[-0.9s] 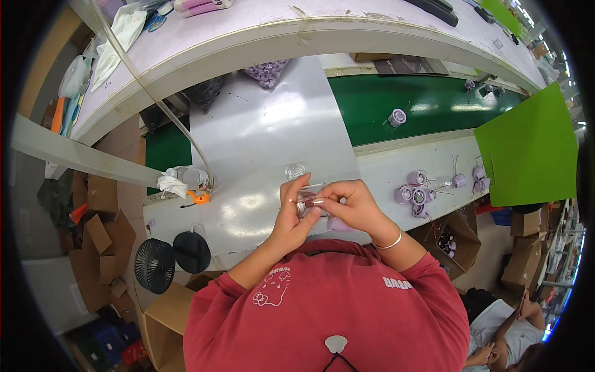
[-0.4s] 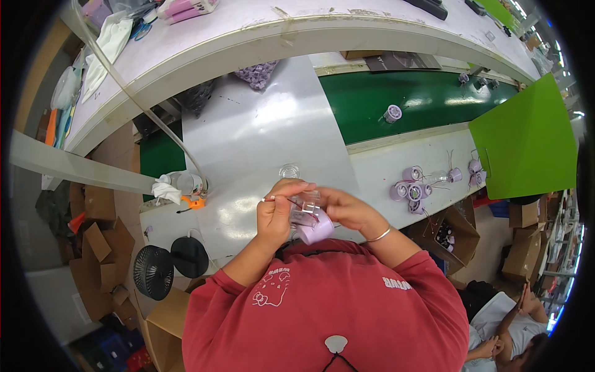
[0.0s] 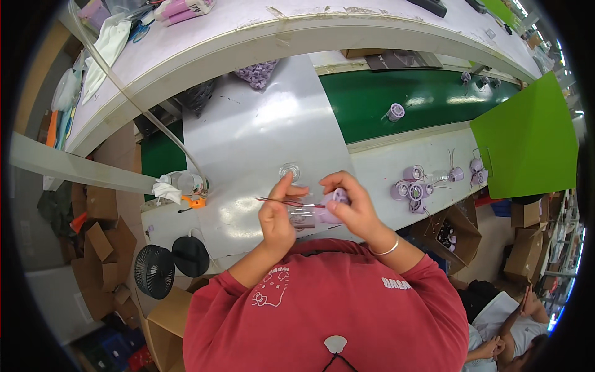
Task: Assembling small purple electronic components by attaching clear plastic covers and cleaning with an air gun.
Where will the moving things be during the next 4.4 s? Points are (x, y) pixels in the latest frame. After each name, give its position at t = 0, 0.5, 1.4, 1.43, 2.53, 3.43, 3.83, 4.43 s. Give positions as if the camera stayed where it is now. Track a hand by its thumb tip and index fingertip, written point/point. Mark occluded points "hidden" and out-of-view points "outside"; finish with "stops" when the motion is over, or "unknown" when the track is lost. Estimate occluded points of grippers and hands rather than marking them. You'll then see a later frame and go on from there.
purple cylindrical component with wires: (333, 206) (317, 224) (316, 185) (316, 183) (382, 110) stops
clear plastic cover: (301, 215) hidden hidden hidden (376, 119) stops
clear plastic cover: (289, 171) (289, 171) (289, 171) (289, 171) (289, 171) (302, 184) (304, 196) (306, 204)
purple cylindrical component with wires: hidden hidden hidden hidden hidden (343, 215) (340, 227) (339, 222)
left hand: (276, 204)/(288, 175) (315, 236)/(312, 201) (303, 180)/(315, 178) (298, 179)/(310, 179) (304, 207)/(302, 209) (311, 195)/(294, 170) (310, 208)/(297, 179) (313, 207)/(315, 182)
right hand: (329, 205)/(324, 185) (327, 218)/(306, 191) (316, 212)/(314, 177) (318, 202)/(317, 168) (298, 217)/(293, 195) (329, 187)/(327, 190) (323, 196)/(321, 199) (319, 203)/(315, 201)

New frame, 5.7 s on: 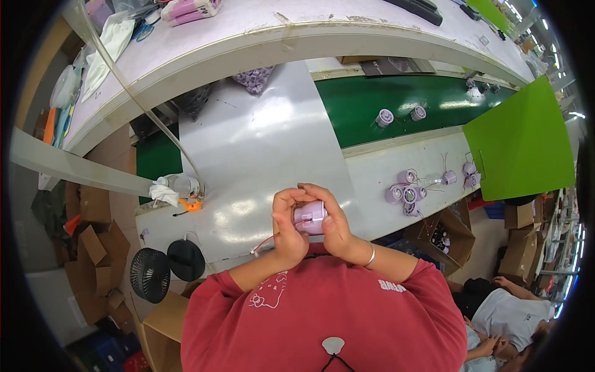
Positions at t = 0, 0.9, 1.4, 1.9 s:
purple cylindrical component with wires: (311, 218) (317, 193) (353, 119) (359, 113)
purple cylindrical component with wires: (295, 224) (295, 224) (295, 224) (298, 204)
left hand: (271, 214)/(303, 193) (310, 177)/(325, 190) (288, 200)/(277, 196) (298, 215)/(286, 198)
right hand: (324, 218)/(307, 189) (361, 169)/(336, 176) (345, 127)/(356, 113) (372, 161)/(386, 146)

